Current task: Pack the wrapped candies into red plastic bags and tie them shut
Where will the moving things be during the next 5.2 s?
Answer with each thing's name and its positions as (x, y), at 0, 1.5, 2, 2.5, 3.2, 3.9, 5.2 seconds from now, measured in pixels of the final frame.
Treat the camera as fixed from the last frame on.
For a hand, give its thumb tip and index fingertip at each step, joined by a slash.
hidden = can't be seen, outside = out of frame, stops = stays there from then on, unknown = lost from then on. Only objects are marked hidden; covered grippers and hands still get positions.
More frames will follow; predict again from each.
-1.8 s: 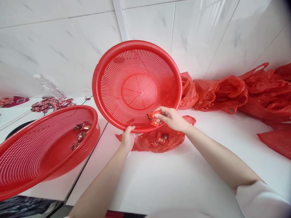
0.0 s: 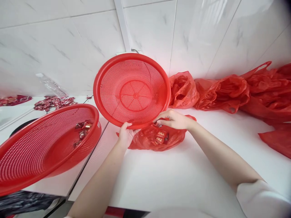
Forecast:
red plastic colander basket: (133, 92) (106, 93) (9, 178) (18, 177) (30, 148) stops
red plastic colander basket: (50, 146) hidden (129, 99) stops
red plastic bag: (158, 136) (158, 136) (158, 136) (158, 136) (158, 136) (163, 130) (166, 109)
right hand: (158, 123)/(155, 126) (167, 102)/(158, 111) (103, 142)/(101, 155) (86, 154)/(83, 162) (105, 152)/(98, 148) (192, 106)/(185, 103) (197, 77)/(201, 63)

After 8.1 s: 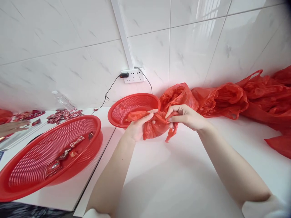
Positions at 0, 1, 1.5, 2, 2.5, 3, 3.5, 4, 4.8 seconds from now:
red plastic bag: (156, 126) (158, 133) (165, 140) (162, 140) (166, 141) (167, 144) (163, 146) (163, 143) (186, 134)
left hand: (153, 114)/(156, 111) (161, 127)/(159, 121) (158, 126)/(156, 125) (158, 120)/(162, 117) (162, 124)/(164, 123) (159, 126)/(165, 127) (163, 132)/(166, 135) (160, 128)/(167, 124) (158, 121)/(156, 138)
right hand: (168, 120)/(168, 120) (163, 120)/(161, 112) (163, 129)/(152, 112) (164, 120)/(161, 123) (166, 121)/(164, 118) (165, 126)/(154, 119) (166, 122)/(162, 116) (176, 123)/(188, 128) (202, 119)/(216, 122)

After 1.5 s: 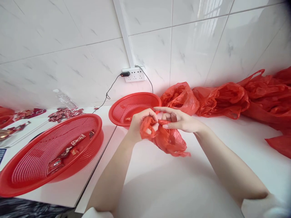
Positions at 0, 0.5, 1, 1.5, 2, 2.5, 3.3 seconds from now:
red plastic bag: (166, 138) (163, 138) (167, 139) (169, 142) (164, 144) (164, 141) (187, 132)
left hand: (159, 125)/(157, 123) (159, 118)/(163, 116) (163, 123)/(165, 122) (160, 125)/(166, 126) (164, 131)/(167, 133) (161, 127)/(168, 123) (159, 119)/(156, 136)
right hand: (163, 127)/(153, 110) (165, 119)/(162, 122) (167, 120)/(165, 117) (165, 124)/(155, 117) (167, 121)/(163, 115) (177, 122)/(189, 126) (202, 118)/(217, 121)

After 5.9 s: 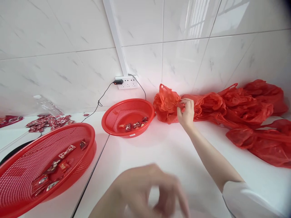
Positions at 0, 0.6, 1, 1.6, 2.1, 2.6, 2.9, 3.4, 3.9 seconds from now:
red plastic colander basket: (128, 117) (128, 117) (128, 117) (128, 117) (128, 117) (128, 117) (128, 117) (128, 117) (130, 104)
red plastic bag: (183, 105) (164, 152) (173, 153) (174, 165) (161, 140) (159, 150) (159, 153) (159, 150) (161, 148)
left hand: (173, 202)/(181, 180) (162, 156)/(161, 147) (139, 138)/(142, 139) (152, 154)/(146, 162) (151, 161)/(153, 158) (145, 158)/(144, 152) (148, 164)/(152, 143) (132, 133)/(135, 132) (141, 140)/(141, 134)
right hand: (180, 109)/(179, 104) (168, 152)/(167, 145) (189, 142)/(180, 144) (192, 140)/(190, 155) (162, 147)/(161, 150) (173, 153)/(167, 147) (173, 159)/(164, 140) (173, 144)/(169, 136) (160, 123)/(157, 116)

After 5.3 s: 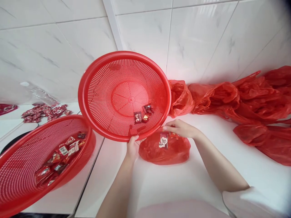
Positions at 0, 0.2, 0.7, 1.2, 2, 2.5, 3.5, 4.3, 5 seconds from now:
red plastic colander basket: (126, 97) (126, 98) (128, 97) (129, 97) (161, 93) (160, 105) (154, 102) (155, 99) (158, 102)
dark red wrapped candy: (163, 141) (164, 147) stops
orange wrapped candy: hidden (174, 128) (169, 129) (166, 128) hidden hidden hidden hidden hidden
gold and red wrapped candy: (145, 118) (145, 118) (145, 118) (145, 118) (157, 129) (163, 134) (172, 129) hidden hidden
red and white wrapped candy: (148, 110) (148, 110) (148, 110) (148, 110) (148, 110) (148, 110) (148, 110) (160, 127) (174, 124)
left hand: (139, 135)/(141, 129) (138, 135)/(141, 129) (140, 135)/(142, 131) (140, 135)/(142, 131) (152, 142)/(152, 132) (153, 142)/(154, 133) (149, 139)/(150, 133) stops
right hand: (164, 127)/(165, 132) (168, 118)/(166, 126) (167, 130)/(164, 127) (165, 129)/(159, 128) (154, 134)/(155, 119) (159, 142)/(156, 129) (166, 117)/(167, 120) (161, 130)/(157, 123) (168, 116)/(165, 113)

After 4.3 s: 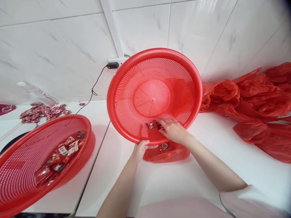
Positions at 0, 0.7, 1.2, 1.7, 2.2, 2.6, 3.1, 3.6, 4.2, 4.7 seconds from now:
red plastic colander basket: (44, 161) (44, 161) (44, 161) (44, 161) (44, 161) (44, 161) (44, 161) (44, 161) (36, 166) hidden
red plastic colander basket: (154, 97) (157, 100) (140, 96) (139, 97) (153, 98) (153, 98) (141, 96) (135, 82) (192, 71) (142, 86)
red and white wrapped candy: (160, 125) (174, 123) (171, 127) hidden hidden hidden hidden hidden hidden hidden
dark red wrapped candy: (151, 125) (151, 125) (151, 125) (151, 125) (151, 125) (154, 129) (164, 139) hidden hidden hidden
left hand: (150, 139)/(151, 131) (149, 139)/(151, 132) (141, 136)/(143, 131) (142, 135)/(144, 131) (148, 139)/(148, 132) (147, 138)/(148, 131) (142, 136)/(143, 130) (133, 138)/(136, 131) (103, 136)/(98, 134) unknown
right hand: (160, 129)/(157, 121) (168, 115)/(165, 112) (164, 119)/(163, 127) (164, 120)/(169, 129) (160, 128)/(158, 127) (158, 131)/(151, 128) (164, 134)/(163, 136) (177, 108)/(174, 112) (210, 95)/(197, 98) (196, 109)/(182, 113)

